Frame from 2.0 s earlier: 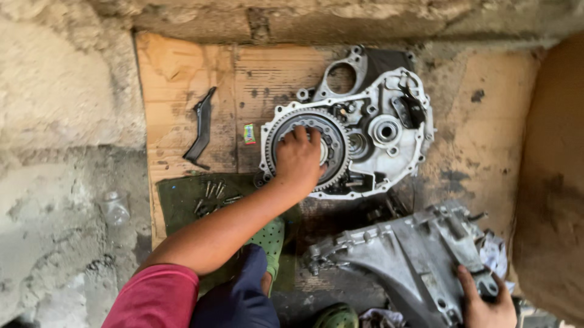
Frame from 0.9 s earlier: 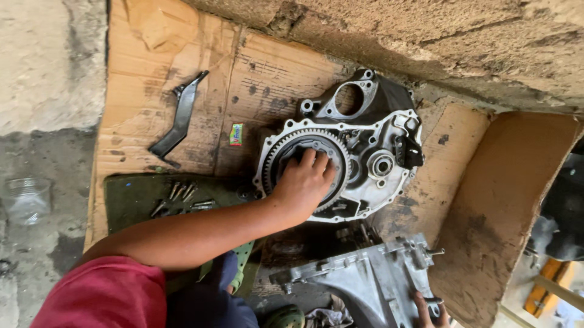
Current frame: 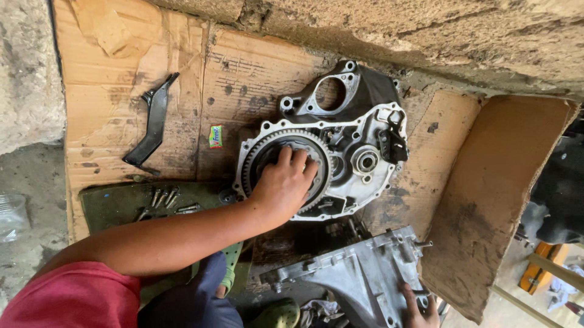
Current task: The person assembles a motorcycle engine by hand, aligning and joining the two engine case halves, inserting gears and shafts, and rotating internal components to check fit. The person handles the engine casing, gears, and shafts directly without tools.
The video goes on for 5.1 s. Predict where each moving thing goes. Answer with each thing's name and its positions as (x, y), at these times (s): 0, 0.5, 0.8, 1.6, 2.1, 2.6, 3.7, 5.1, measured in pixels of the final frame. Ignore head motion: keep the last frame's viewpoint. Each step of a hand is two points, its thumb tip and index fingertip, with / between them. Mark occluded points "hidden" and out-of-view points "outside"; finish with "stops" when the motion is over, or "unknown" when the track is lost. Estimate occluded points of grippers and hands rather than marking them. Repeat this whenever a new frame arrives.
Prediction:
large toothed ring gear: (287, 172) (290, 174) (298, 178) (296, 191) (294, 185) (293, 183) (289, 183) (285, 171)
left hand: (303, 192)/(308, 168) (298, 192)/(313, 173) (300, 209)/(327, 190) (294, 206)/(313, 174) (290, 198)/(309, 167) (287, 198)/(313, 171) (292, 193)/(303, 159) (299, 185)/(286, 147)
right hand: (406, 289)/(415, 281) (406, 285)/(418, 280) (409, 285)/(423, 282) (410, 289)/(427, 287) (408, 283)/(423, 279) (406, 282)/(423, 281) (441, 301)/(471, 296) (308, 131)/(316, 131)

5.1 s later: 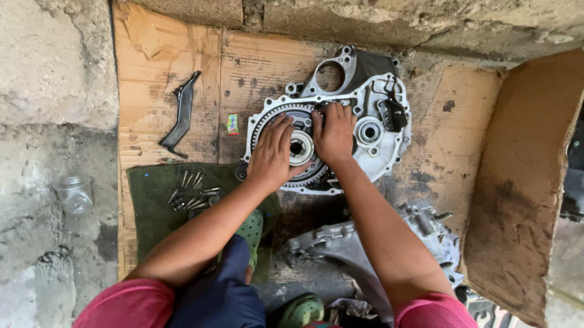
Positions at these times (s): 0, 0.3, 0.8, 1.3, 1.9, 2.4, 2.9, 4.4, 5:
large toothed ring gear: (291, 145) (292, 145) (292, 146) (303, 147) (308, 148) (295, 142) (292, 140) (290, 136) (288, 136)
silver domed case half with shafts: (383, 250) (383, 250) (383, 250) (383, 250) (379, 247) (374, 247) stops
left hand: (308, 163)/(292, 125) (308, 162)/(292, 125) (305, 163)/(294, 123) (299, 165)/(296, 125) (316, 198)/(318, 186) (303, 155)/(275, 126) (298, 162)/(296, 131) (326, 174)/(325, 142) (333, 195)/(327, 167)
right hand: (315, 115)/(323, 114) (316, 114)/(322, 114) (318, 116)/(324, 117) (461, 221)/(467, 215) (443, 241)/(439, 237) (438, 242)/(434, 239) stops

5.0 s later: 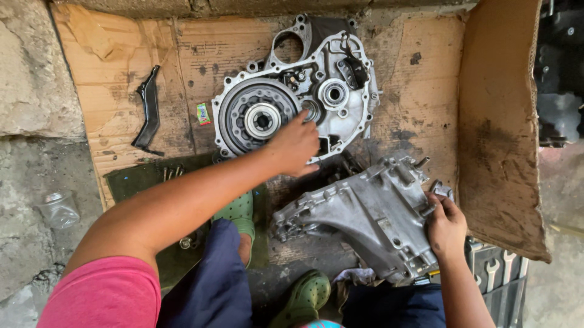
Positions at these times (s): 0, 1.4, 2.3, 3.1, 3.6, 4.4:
left hand: (315, 169)/(305, 143) (271, 135)/(249, 97) (266, 142)/(266, 101) (273, 141)/(263, 105) (197, 77)/(213, 99) (272, 141)/(249, 104)

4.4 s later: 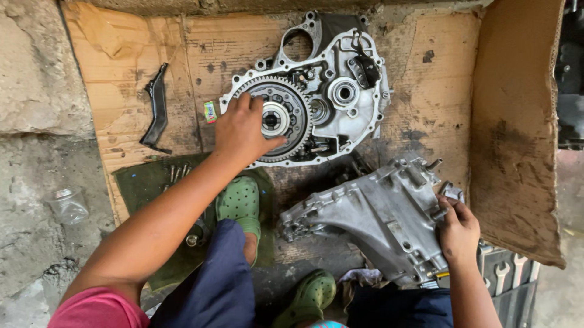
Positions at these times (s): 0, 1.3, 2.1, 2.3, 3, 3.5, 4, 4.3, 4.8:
silver domed case half with shafts: (376, 217) (368, 205) (367, 203) (370, 203) (384, 204) (387, 206) (368, 202) stops
left hand: (280, 141)/(257, 103) (317, 175)/(299, 171) (315, 175)/(301, 171) (322, 177)/(302, 152) (347, 185)/(332, 162) (356, 189)/(341, 168) outside outside outside
right hand: (444, 202)/(439, 200) (433, 193)/(431, 190) (430, 191)/(430, 189) (432, 192)/(431, 186) (437, 196)/(436, 191) (437, 196)/(437, 192) (433, 193)/(434, 187) stops

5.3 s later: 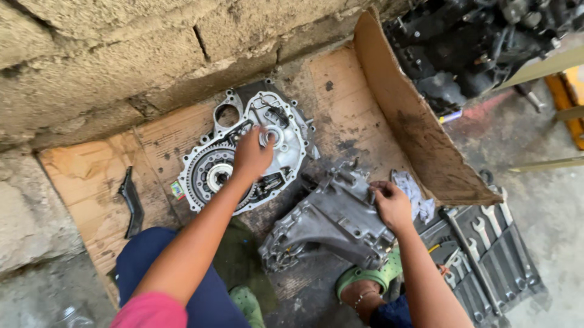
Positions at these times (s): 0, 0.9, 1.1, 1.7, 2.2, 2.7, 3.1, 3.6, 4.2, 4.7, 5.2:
silver domed case half with shafts: (330, 215) (342, 215) (342, 213) (340, 215) (343, 219) (341, 218) (343, 216) (343, 219) (335, 219) (332, 218) (330, 222)
left hand: (274, 133)/(264, 127) (307, 220)/(296, 207) (303, 224)/(293, 212) (292, 223)/(285, 216) (293, 219)/(288, 211) (289, 219)/(283, 212) (291, 233)/(276, 217) (288, 243)/(267, 247) (270, 241)/(268, 250) (260, 245)/(261, 248) (243, 252)/(257, 261)
right hand: (374, 191)/(374, 187) (381, 188)/(381, 186) (380, 190)/(380, 188) (377, 190)/(380, 188) (378, 191)/(379, 189) (380, 190)/(379, 188) (385, 193)/(384, 190) (393, 176)/(377, 189) (375, 190)/(372, 201) (357, 184)/(358, 190) (360, 196)/(358, 199)

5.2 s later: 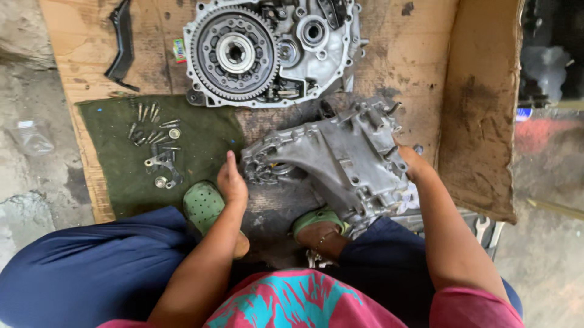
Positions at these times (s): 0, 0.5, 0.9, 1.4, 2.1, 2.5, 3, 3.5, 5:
silver domed case half with shafts: (333, 159) (337, 158) (331, 162) (331, 195) (342, 245) (335, 179) (336, 113) (342, 106) (346, 96)
left hand: (230, 147)/(241, 163) (227, 137)/(242, 158) (229, 139)/(241, 141) (208, 175)/(215, 177) (143, 244)/(153, 254) (173, 175)/(185, 174) (190, 136)/(198, 138) (199, 133)/(216, 132) (214, 135)/(236, 136)
right hand: (376, 149)/(371, 152) (377, 137)/(369, 142) (371, 132)/(361, 135) (380, 164)/(370, 169) (427, 183)/(394, 185) (406, 114)/(381, 114) (392, 70)/(372, 70) (388, 66)/(371, 68) (390, 53)/(373, 61)

